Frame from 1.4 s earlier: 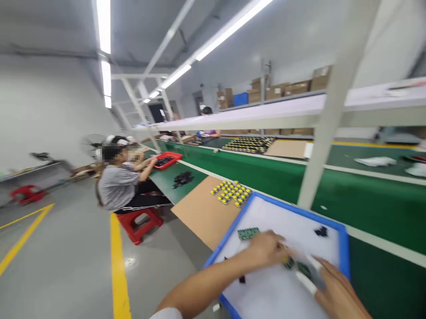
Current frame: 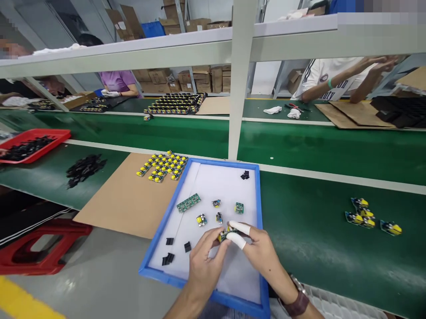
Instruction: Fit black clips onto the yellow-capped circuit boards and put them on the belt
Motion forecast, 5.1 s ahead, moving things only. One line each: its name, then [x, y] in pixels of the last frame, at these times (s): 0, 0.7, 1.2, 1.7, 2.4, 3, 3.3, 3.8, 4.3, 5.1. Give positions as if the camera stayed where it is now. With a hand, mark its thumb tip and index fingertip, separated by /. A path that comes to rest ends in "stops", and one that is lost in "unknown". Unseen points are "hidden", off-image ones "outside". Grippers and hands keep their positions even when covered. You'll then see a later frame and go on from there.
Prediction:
green circuit board strip: [188, 203] [188, 203] [193, 209] [214, 222] [209, 227] [210, 228] [211, 234] hidden hidden hidden
short circuit board strip: [225, 235] [217, 219] hidden hidden hidden hidden hidden hidden hidden hidden
left hand: [227, 242]/[227, 229] [217, 222]/[219, 216] [195, 217]/[193, 209] [206, 219]/[213, 225] [213, 232]/[217, 215] [210, 232]/[213, 218] [209, 236]/[212, 221] [201, 222]/[202, 206] [186, 229]/[187, 219] [190, 218]/[193, 202]
right hand: [232, 236]/[229, 224] [228, 224]/[221, 211] [219, 225]/[213, 226] [215, 228]/[207, 211] [219, 231]/[213, 220] [222, 231]/[217, 213] [221, 233]/[215, 224] [218, 227]/[215, 214] [219, 221]/[216, 217] [232, 226]/[227, 202]

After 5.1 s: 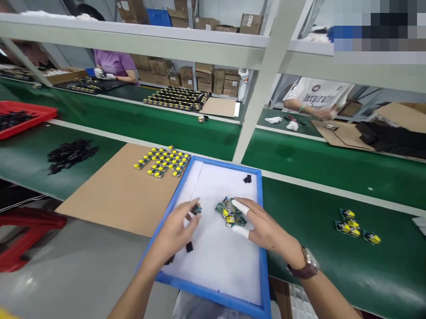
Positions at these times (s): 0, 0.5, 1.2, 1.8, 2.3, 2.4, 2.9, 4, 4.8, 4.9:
yellow-capped circuit board: [196, 210] [158, 226] [175, 246] [226, 240] [234, 237] [234, 239] [235, 243] [244, 249] stops
black clip: [189, 247] [189, 247] [198, 245] [230, 245] [231, 244] [231, 245] [229, 250] hidden hidden hidden
left hand: [196, 215]/[198, 199] [161, 237]/[156, 220] [177, 253]/[176, 233] [221, 251]/[221, 228] [226, 246]/[231, 229] [223, 243]/[228, 227] [233, 258]/[232, 235] [240, 260]/[238, 241] [242, 263]/[241, 242] [241, 263]/[241, 245]
right hand: [238, 226]/[234, 201] [238, 213]/[230, 204] [200, 246]/[193, 250] [239, 245]/[237, 239] [243, 244]/[242, 241] [243, 246]/[242, 242] [242, 253]/[237, 248] [249, 256]/[245, 263] [249, 258]/[240, 250] [249, 259]/[241, 256]

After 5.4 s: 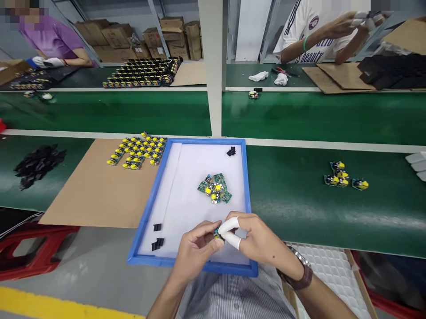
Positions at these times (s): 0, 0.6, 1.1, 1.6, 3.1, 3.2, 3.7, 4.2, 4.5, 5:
yellow-capped circuit board: [218, 233] [217, 236] [220, 235] [317, 182] stops
yellow-capped circuit board: hidden hidden hidden hidden [219, 193] [228, 209] [216, 225] stops
black clip: [157, 228] [157, 228] [157, 228] [157, 228] [246, 215] [246, 213] [225, 227] [220, 227] [219, 226] [223, 226]
left hand: [222, 241]/[223, 223] [216, 240]/[220, 224] [219, 237]/[223, 218] [204, 231]/[203, 216] [224, 207]/[237, 200] [226, 212]/[235, 206] [211, 231]/[212, 223] [215, 241]/[214, 224] [217, 240]/[215, 222] [220, 239]/[215, 222]
right hand: [225, 236]/[216, 238] [225, 247]/[217, 232] [224, 242]/[220, 230] [324, 178]/[324, 173] [250, 216]/[248, 211] [250, 215]/[247, 211] [229, 230]/[226, 227] [226, 233]/[219, 228] [226, 233]/[218, 227] [228, 230]/[224, 226]

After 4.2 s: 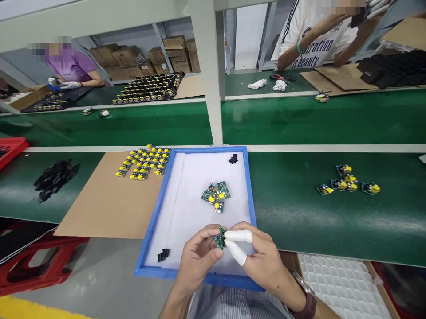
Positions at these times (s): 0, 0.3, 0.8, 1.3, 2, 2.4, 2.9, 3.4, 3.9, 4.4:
yellow-capped circuit board: [220, 237] [220, 237] [223, 237] [224, 238] [229, 239] [231, 240] [236, 245] [230, 247] stops
black clip: [224, 237] [222, 236] [227, 235] [228, 235] [233, 238] [236, 238] [232, 242] [229, 245] [232, 246] [235, 248]
left hand: [221, 251]/[219, 234] [223, 250]/[220, 232] [225, 249]/[220, 231] [228, 251]/[223, 233] [232, 251]/[229, 233] [233, 250]/[232, 232] [239, 256]/[240, 233] [235, 261]/[233, 236] [232, 260]/[229, 239] [234, 262]/[232, 241]
right hand: [231, 243]/[223, 238] [231, 242]/[223, 237] [233, 239]/[229, 235] [235, 239]/[231, 237] [238, 243]/[232, 243] [241, 242]/[231, 239] [242, 242]/[240, 239] [240, 244]/[239, 240] [240, 249]/[235, 248] [241, 254]/[234, 251]

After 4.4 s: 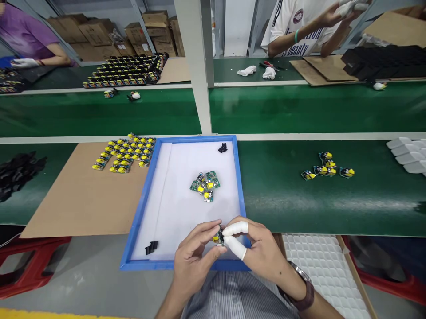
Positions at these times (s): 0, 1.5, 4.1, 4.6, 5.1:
yellow-capped circuit board: [218, 237] [221, 237] [322, 162] hidden hidden
yellow-capped circuit board: hidden hidden [191, 180] [156, 218] [130, 242]
black clip: [154, 245] [154, 245] hidden hidden [148, 256]
right hand: [229, 241]/[222, 239] [228, 236]/[220, 235] [318, 157]/[322, 149] [311, 158]/[316, 147] [150, 259]/[158, 258]

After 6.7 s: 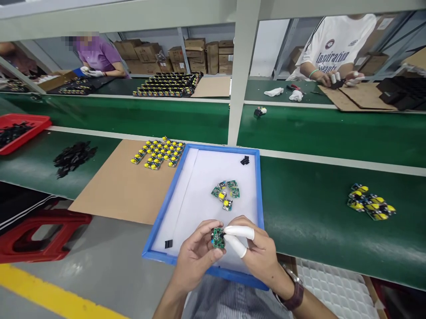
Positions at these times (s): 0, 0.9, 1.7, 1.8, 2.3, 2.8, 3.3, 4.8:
yellow-capped circuit board: [218, 237] [222, 239] [225, 239] [224, 239] [225, 241] [227, 243] [231, 243] [336, 198]
left hand: [219, 248]/[220, 225] [228, 251]/[226, 226] [234, 246]/[234, 228] [234, 246]/[234, 228] [234, 247]/[233, 229] [237, 247]/[234, 228] [230, 245]/[235, 230] unknown
right hand: [229, 239]/[224, 232] [237, 249]/[223, 243] [237, 242]/[229, 243] [238, 241]/[231, 243] [238, 242]/[232, 244] [237, 242]/[230, 241] [240, 249]/[233, 234] [334, 192]/[352, 183]

